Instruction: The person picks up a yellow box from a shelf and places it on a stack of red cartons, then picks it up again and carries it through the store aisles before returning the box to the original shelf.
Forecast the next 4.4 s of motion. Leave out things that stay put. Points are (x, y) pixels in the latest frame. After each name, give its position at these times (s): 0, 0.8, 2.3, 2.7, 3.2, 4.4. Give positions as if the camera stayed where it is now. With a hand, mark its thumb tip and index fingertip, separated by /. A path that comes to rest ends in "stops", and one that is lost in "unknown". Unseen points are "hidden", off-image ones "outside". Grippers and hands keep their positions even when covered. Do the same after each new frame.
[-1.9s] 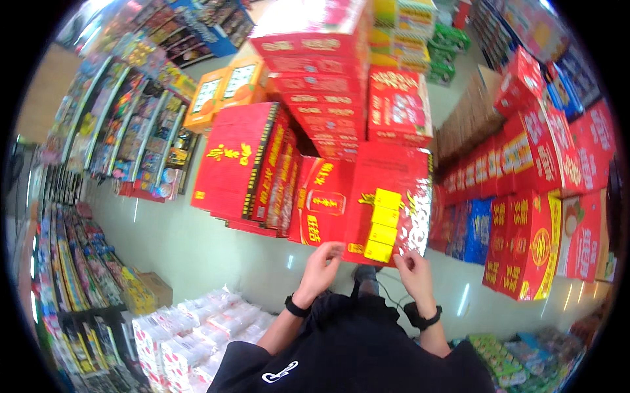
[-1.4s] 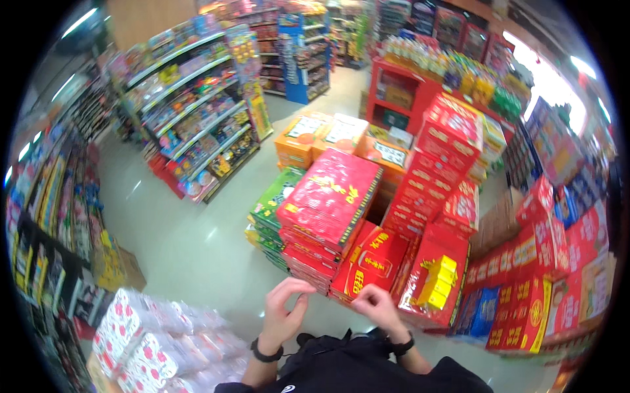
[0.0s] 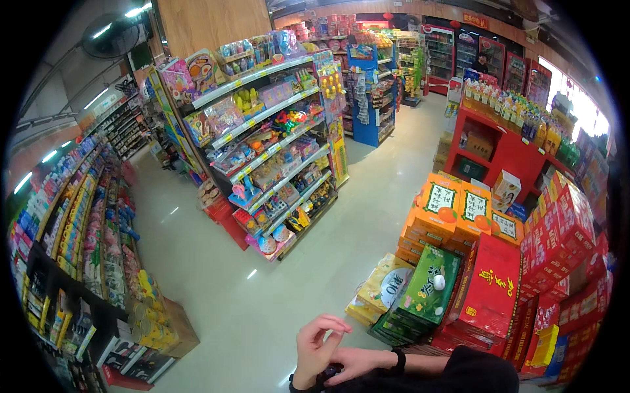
left hand: (340, 331)/(343, 329) (167, 294)/(167, 290) (136, 210)/(135, 207) (133, 213)/(134, 212) (147, 188)/(149, 186) (187, 133)/(193, 132)
right hand: (326, 383)/(318, 371) (200, 310)/(203, 304) (159, 201)/(162, 199) (155, 197)/(158, 195) (160, 177)/(163, 176) (187, 135)/(195, 134)

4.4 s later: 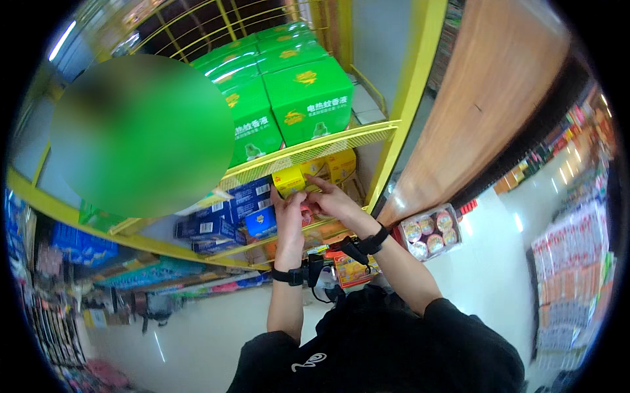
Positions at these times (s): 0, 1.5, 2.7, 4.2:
small yellow box: (288, 181) (549, 305) (576, 210) (581, 163)
left hand: (303, 192)/(279, 180) (538, 307)/(550, 292) (574, 214)/(575, 207) (581, 164)/(580, 162)
right hand: (309, 195)/(309, 174) (540, 319)/(547, 315) (574, 215)/(574, 212) (579, 170)/(578, 168)

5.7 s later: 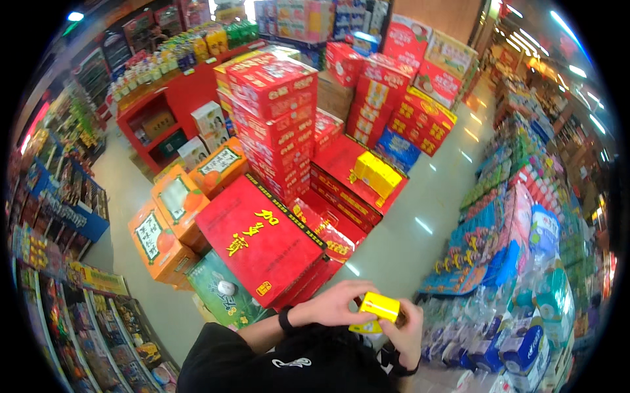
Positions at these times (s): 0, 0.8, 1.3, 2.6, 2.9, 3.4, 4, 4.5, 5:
small yellow box: (380, 307) (439, 228) (475, 215) (393, 172) (391, 179) (385, 178) (390, 166) stops
left hand: (374, 318)/(381, 299) (423, 248)/(426, 229) (464, 228)/(463, 216) (383, 193)/(364, 202) (382, 194)/(361, 200) (381, 188)/(366, 185) (377, 196)/(358, 195) (377, 201)/(359, 198) (378, 192)/(352, 189)
right hand: (379, 322)/(389, 309) (430, 250)/(431, 231) (463, 235)/(464, 219) (397, 183)/(388, 175) (394, 190)/(383, 184) (392, 190)/(383, 187) (389, 176)/(380, 178) stops

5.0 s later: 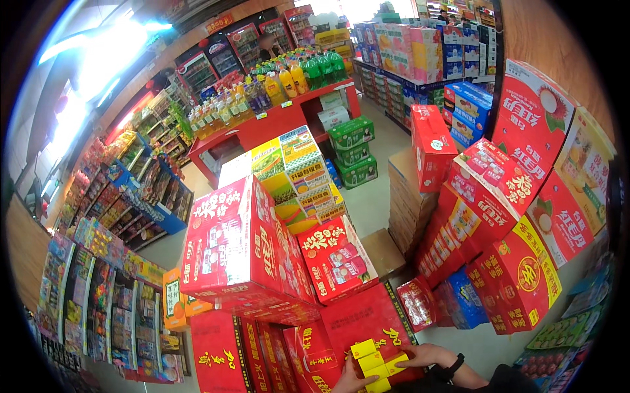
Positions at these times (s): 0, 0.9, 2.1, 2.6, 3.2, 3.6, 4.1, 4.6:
left hand: (375, 372)/(355, 352) (366, 353)/(362, 342) (379, 381)/(363, 366) (375, 382)/(365, 368) (369, 383)/(361, 368) outside/(338, 382) outside outside
right hand: (396, 366)/(402, 350) (397, 366)/(397, 354) (403, 357)/(417, 343) (419, 370)/(437, 345) (462, 380)/(470, 363) (460, 383)/(466, 367) (449, 389)/(452, 372) outside

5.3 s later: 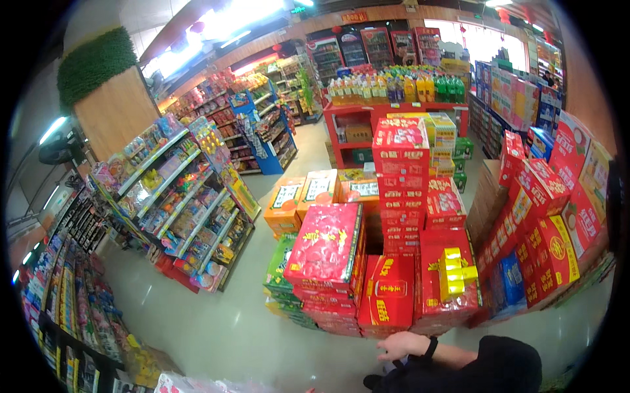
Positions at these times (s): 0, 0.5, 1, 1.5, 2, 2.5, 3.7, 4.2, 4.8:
left hand: (323, 392)/(313, 387) (349, 356)/(338, 348) (346, 349)/(337, 341) (277, 351)/(268, 346) (252, 366)/(248, 368) (210, 315)/(208, 314) (161, 299)/(162, 301) (144, 278)/(145, 278) (126, 284)/(127, 285)
right hand: (378, 360)/(380, 348) (387, 338)/(395, 333) (368, 319)/(380, 315) (303, 331)/(313, 327) (249, 328)/(259, 324) (228, 294)/(238, 293) (152, 281)/(155, 277) (146, 270)/(148, 267) (122, 279)/(125, 276)

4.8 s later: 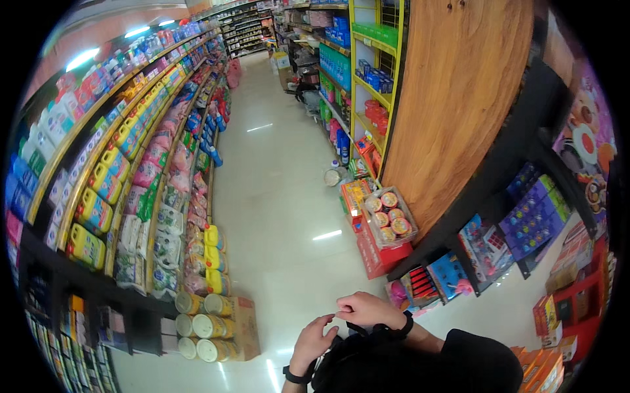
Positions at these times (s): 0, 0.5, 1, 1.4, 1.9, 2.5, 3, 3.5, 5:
small yellow box: hidden hidden (397, 84) (397, 84) (397, 84) (404, 91) (378, 77) (346, 105) (420, 392)
left hand: (338, 328)/(334, 316) (314, 258)/(312, 249) (298, 174)/(301, 171) (308, 142)/(313, 141) (356, 113)/(361, 114) (400, 100)/(407, 103) (363, 97)/(377, 92) (341, 132)/(357, 121) (400, 372)/(412, 384)
right hand: (341, 316)/(353, 312) (325, 235)/(333, 235) (324, 171)/(333, 173) (328, 141)/(337, 144) (369, 108)/(382, 107) (405, 103)/(419, 111) (368, 97)/(382, 101) (339, 127)/(349, 134) (396, 377)/(398, 388)

